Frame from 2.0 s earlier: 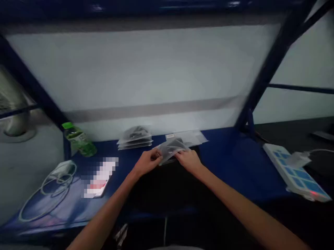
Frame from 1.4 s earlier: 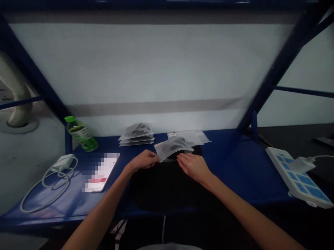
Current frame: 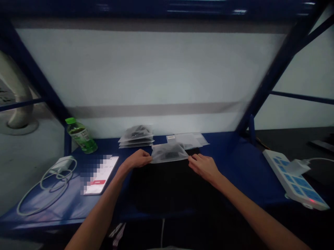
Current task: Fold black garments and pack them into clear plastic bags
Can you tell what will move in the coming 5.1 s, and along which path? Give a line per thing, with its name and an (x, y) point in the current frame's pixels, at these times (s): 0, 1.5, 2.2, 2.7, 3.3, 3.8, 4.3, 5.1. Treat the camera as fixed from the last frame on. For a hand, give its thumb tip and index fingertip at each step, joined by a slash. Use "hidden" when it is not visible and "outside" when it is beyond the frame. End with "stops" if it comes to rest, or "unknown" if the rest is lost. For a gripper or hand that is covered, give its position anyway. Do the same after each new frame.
clear plastic bag packed with a black garment: (169, 152) (164, 140) (158, 140) stops
black garment: (170, 184) (170, 184) (170, 184) (175, 177) (177, 179) (177, 177) (178, 175) (183, 171)
left hand: (151, 160)/(146, 164) (166, 147)/(165, 137) (170, 157)/(170, 148) (170, 180)/(171, 163) (171, 181)/(171, 165) (169, 166)/(171, 163) (164, 153)/(165, 152) (162, 185)/(163, 182)
right hand: (192, 162)/(190, 160) (187, 173)/(184, 163) (190, 176)/(187, 162) (190, 182)/(185, 164) (195, 149)/(191, 146) (192, 150)/(189, 149) (195, 151)/(194, 152) (208, 183)/(205, 181)

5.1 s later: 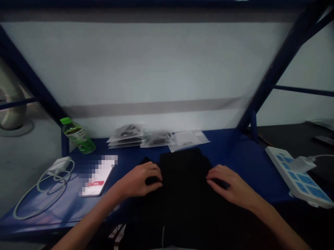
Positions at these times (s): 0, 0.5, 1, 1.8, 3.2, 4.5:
black garment: (183, 174) (180, 182) (177, 171) (173, 172) (185, 170) (190, 169)
left hand: (161, 185)/(163, 182) (150, 205)/(150, 205) (151, 171)/(145, 175) (138, 170)/(136, 175) (170, 168)/(166, 173) (183, 171)/(180, 158)
right hand: (210, 182)/(206, 181) (216, 195)/(213, 196) (207, 168)/(211, 170) (177, 181)/(171, 171) (206, 175)/(199, 164) (210, 169)/(205, 157)

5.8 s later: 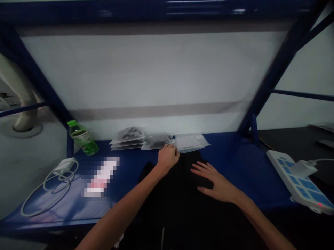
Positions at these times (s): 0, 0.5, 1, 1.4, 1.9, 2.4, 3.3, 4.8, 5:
black garment: (190, 170) (191, 175) (194, 171) (198, 171) (187, 171) (180, 162) (179, 157) stops
clear plastic bag with a white label: (185, 144) (178, 154) (177, 154) (180, 155) (180, 153) (178, 151) (178, 153) (178, 155) (177, 156)
left hand: (177, 153)/(176, 153) (172, 165)/(173, 164) (174, 164)/(172, 169) (175, 166)/(176, 164) (174, 168)/(178, 164) (172, 166)/(175, 162) (170, 166)/(174, 160) (163, 165)/(161, 160) (162, 167)/(160, 161)
right hand: (198, 188)/(190, 170) (198, 186)/(190, 170) (207, 173)/(200, 165) (204, 177)/(197, 168) (189, 178)/(181, 163) (181, 162)/(182, 158) (180, 161)/(176, 152) (167, 171)/(167, 170) (168, 173)/(167, 173)

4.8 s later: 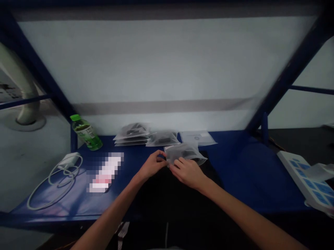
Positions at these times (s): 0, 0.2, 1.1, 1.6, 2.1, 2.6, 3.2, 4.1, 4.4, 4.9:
black garment: (184, 153) (183, 154) (178, 157) (175, 159) (173, 161) (169, 125) (164, 134) hidden hidden hidden
clear plastic bag with a white label: (185, 153) (183, 154) (179, 156) (174, 159) (172, 161) (170, 125) (164, 134) stops
black garment: (176, 189) (176, 189) (176, 189) (176, 189) (176, 189) (176, 189) (176, 189) (183, 185) (182, 187) (184, 181)
left hand: (169, 163)/(167, 157) (168, 165)/(165, 158) (169, 167)/(172, 151) (173, 169)/(183, 157) (166, 170)/(180, 158) (164, 133)/(172, 121) (173, 141)/(169, 131) unknown
right hand: (173, 169)/(172, 168) (174, 171)/(172, 171) (201, 168)/(198, 167) (200, 173)/(196, 163) (200, 174)/(196, 165) (200, 174)/(196, 165) (201, 174)/(196, 165) (190, 182)/(185, 165) (189, 180)/(184, 163) (199, 148)/(197, 146)

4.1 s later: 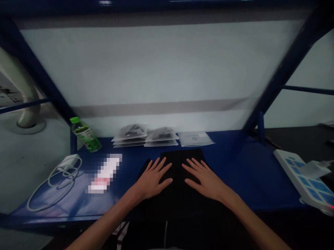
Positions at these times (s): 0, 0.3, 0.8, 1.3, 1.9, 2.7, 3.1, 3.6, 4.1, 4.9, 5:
black garment: (177, 183) (177, 183) (180, 180) (180, 178) (181, 182) (178, 178) (176, 172) (175, 172) (170, 171) (183, 172) (182, 173)
right hand: (188, 182)/(182, 165) (187, 180)/(181, 164) (197, 148)/(195, 146) (203, 149)/(201, 147) (213, 171)/(201, 168) (225, 185)/(218, 179) (210, 170)/(212, 166) (168, 187)/(163, 176) (189, 177)/(184, 165) (204, 178)/(196, 167) (203, 177)/(196, 167)

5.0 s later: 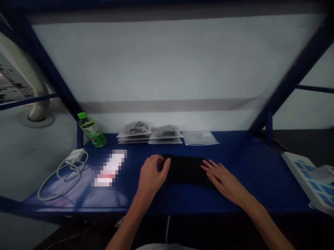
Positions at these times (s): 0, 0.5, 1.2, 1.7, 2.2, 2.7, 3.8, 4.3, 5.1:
black garment: (187, 171) (182, 170) (192, 173) (186, 171) (208, 175) (209, 174) (195, 172) (187, 162) (184, 154)
clear plastic bag with a round logo: (200, 138) (200, 138) (200, 138) (200, 138) (200, 138) (196, 150) (184, 151) (184, 149) (183, 147)
left hand: (169, 160)/(166, 164) (160, 159)/(157, 158) (204, 196)/(201, 173) (170, 171)/(168, 158) (191, 153)/(191, 144) (188, 160)/(191, 157) (180, 168)/(183, 163) (178, 164)/(183, 160) (174, 163)/(174, 165)
right hand: (207, 176)/(200, 166) (213, 173)/(207, 162) (215, 168)/(210, 160) (185, 177)/(180, 163) (207, 180)/(201, 166) (208, 190)/(203, 167) (197, 186)/(187, 164) (187, 166)/(183, 156) (181, 156)/(187, 152)

